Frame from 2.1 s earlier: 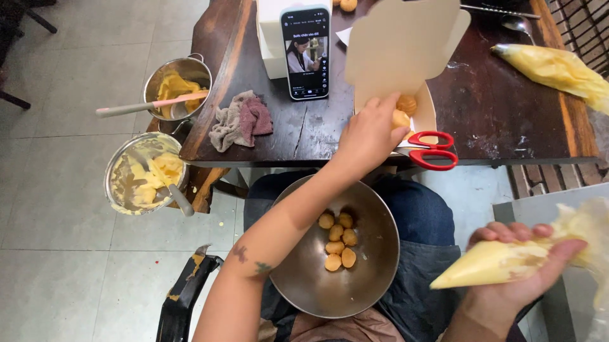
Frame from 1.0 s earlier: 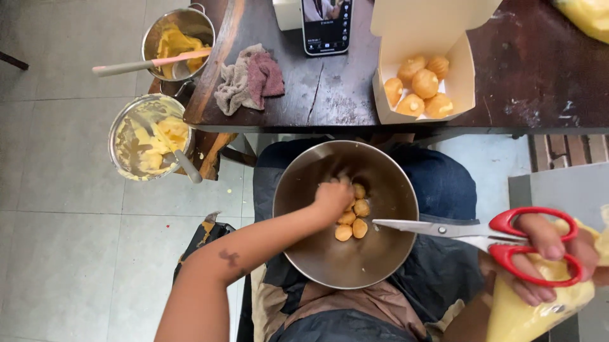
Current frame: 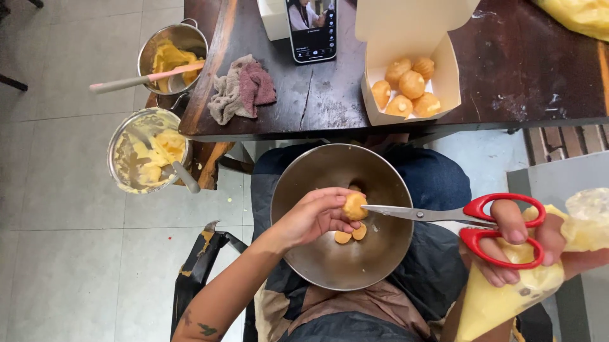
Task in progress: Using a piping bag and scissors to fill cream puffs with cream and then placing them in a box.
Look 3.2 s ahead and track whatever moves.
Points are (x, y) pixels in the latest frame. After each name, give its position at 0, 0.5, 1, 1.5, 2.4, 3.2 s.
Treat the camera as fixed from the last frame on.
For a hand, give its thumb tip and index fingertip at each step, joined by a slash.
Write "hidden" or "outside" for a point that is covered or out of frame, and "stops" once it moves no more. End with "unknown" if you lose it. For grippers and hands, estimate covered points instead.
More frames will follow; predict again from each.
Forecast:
red-handled scissors: (459, 218) (449, 215) (441, 211) (437, 200) (359, 281) (368, 284)
piping bag of pale yellow cream: (509, 283) (498, 277) (492, 270) (481, 262) (491, 222) (477, 232)
golden cream puff: (355, 206) (362, 210) (358, 208) (340, 181) (371, 229) (382, 233)
left hand: (340, 200)/(359, 198) (357, 224)/(360, 198) (359, 220)/(366, 198) (349, 198)/(335, 161) (370, 251)/(374, 211) (379, 256)/(386, 217)
right hand: (607, 252)/(553, 265) (594, 238)/(532, 252) (577, 232)/(522, 245) (558, 214)/(506, 226) (543, 232)/(537, 213) (568, 244)/(506, 238)

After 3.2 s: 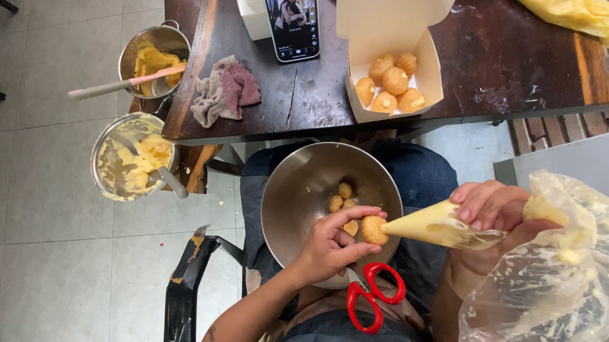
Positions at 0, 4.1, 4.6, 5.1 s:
red-handled scissors: (363, 282) (402, 119) (449, 184) (504, 231)
piping bag of pale yellow cream: (468, 225) hidden (487, 255) (545, 304)
golden cream puff: (375, 230) (402, 75) (394, 88) (394, 88)
left hand: (373, 253)/(378, 214) (403, 99)/(391, 63) (436, 154)/(434, 100) (344, 196)/(346, 191)

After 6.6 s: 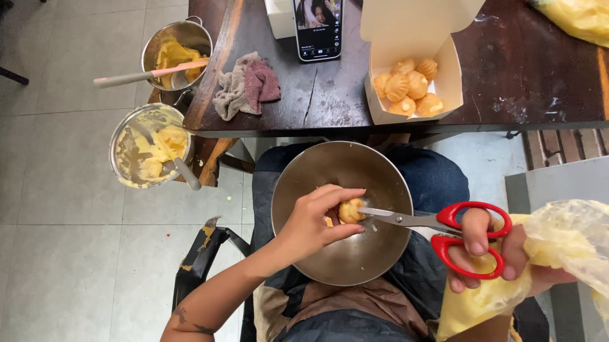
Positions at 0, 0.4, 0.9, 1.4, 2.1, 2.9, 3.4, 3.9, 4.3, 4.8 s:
red-handled scissors: (434, 224) (436, 223) (429, 202) (380, 213) (356, 275) (373, 279) (375, 279) (362, 270) (367, 275) (391, 216)
piping bag of pale yellow cream: (490, 283) (495, 283) (480, 264) (415, 256) (497, 218) (476, 231) (472, 232) (509, 224) (489, 233) (535, 232)
golden cream puff: (351, 210) (351, 214) (345, 202) (360, 190) (366, 224) (382, 231) (383, 231) (377, 225) (383, 232) (391, 167)
left hand: (359, 234)/(363, 194) (350, 222)/(362, 205) (347, 211)/(343, 203) (365, 202)/(361, 174) (367, 248)/(369, 210) (384, 257)/(388, 222) (386, 256)/(389, 220) (376, 249)/(382, 211) (382, 257)/(388, 221) (394, 186)/(398, 151)
right hand: (565, 266)/(512, 278) (585, 251)/(520, 267) (566, 215)/(514, 231) (457, 222)/(419, 240) (592, 224)/(555, 207) (567, 257)/(505, 238) (570, 268)/(504, 243) outside/(574, 224) outside/(547, 237) outside/(604, 227)

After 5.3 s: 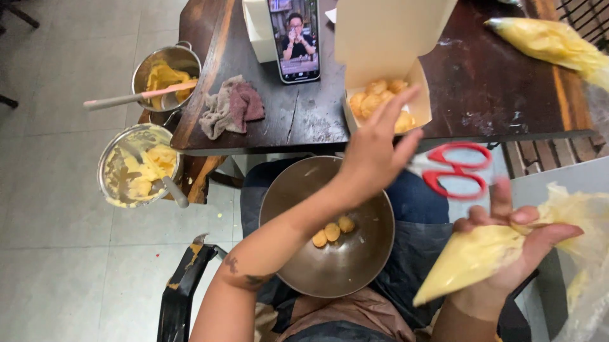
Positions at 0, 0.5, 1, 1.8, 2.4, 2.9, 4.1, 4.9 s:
red-handled scissors: (425, 166) (411, 219) (429, 227) (430, 241) (435, 237) (423, 235) (401, 232) (407, 228)
piping bag of pale yellow cream: (485, 255) (457, 266) (474, 279) (478, 296) (480, 295) (468, 291) (459, 283) (463, 284)
golden cream puff: (316, 203) (316, 203) (316, 203) (326, 213) (334, 220) (334, 221) (332, 224) (329, 220)
left hand: (416, 137)/(413, 90) (384, 184)/(391, 160) (258, 67)/(291, 41) (332, 220)/(335, 214) (333, 222)/(343, 213) (333, 242)/(342, 208) (338, 243)/(344, 212) (332, 239)/(333, 209)
right hand: (573, 240)/(520, 229) (537, 250)/(469, 258) (561, 262)/(497, 274) (572, 280)/(510, 292) (576, 271)/(516, 288) (567, 276)/(504, 286) (535, 256)/(473, 268) (545, 254)/(481, 269)

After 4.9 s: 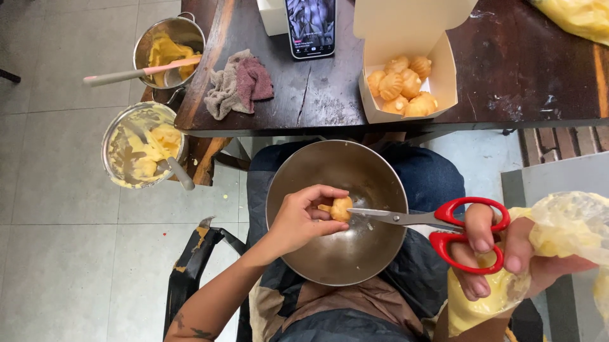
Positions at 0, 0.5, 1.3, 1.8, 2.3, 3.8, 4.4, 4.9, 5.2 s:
red-handled scissors: (428, 221) (417, 223) (421, 216) (422, 215) (422, 208) (422, 218) (345, 214) (322, 258) (327, 264)
piping bag of pale yellow cream: (490, 283) (478, 282) (478, 272) (478, 277) (474, 270) (477, 271) (401, 254) (484, 212) (480, 211)
golden cream puff: (341, 209) (343, 212) (342, 206) (345, 204) (345, 201) (340, 204) (328, 173) (348, 217) (365, 231)
left hand: (343, 229)/(345, 197) (348, 232)/(346, 200) (349, 226)/(342, 199) (336, 202)/(350, 195) (349, 225)/(334, 197) (338, 221)/(338, 187) (335, 188)/(327, 166) (345, 236)/(350, 201) (358, 243)/(367, 214)
right hand: (588, 256)/(511, 269) (555, 257)/(490, 265) (568, 234)/(499, 250) (571, 236)/(501, 253) (567, 221)/(508, 240) (544, 257)/(495, 265) (384, 212)/(368, 215) (570, 196)/(544, 178) (595, 231)/(538, 201)

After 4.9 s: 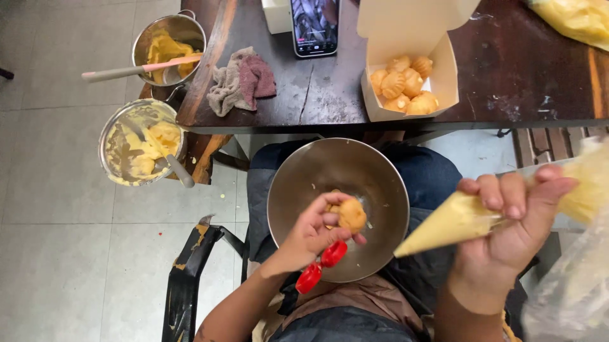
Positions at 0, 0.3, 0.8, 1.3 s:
red-handled scissors: (324, 256) (328, 262) (337, 262) (337, 263)
piping bag of pale yellow cream: (485, 211) (483, 210) (465, 224) (461, 227)
golden cream puff: (351, 215) (366, 228) (375, 233) (375, 234)
left hand: (347, 234)/(352, 200) (359, 241)/(368, 213) (368, 244)/(377, 220) (366, 244)/(377, 220)
right hand: (571, 196)/(546, 178) (597, 230)/(541, 199) (574, 255)/(502, 236) (569, 265)/(492, 253)

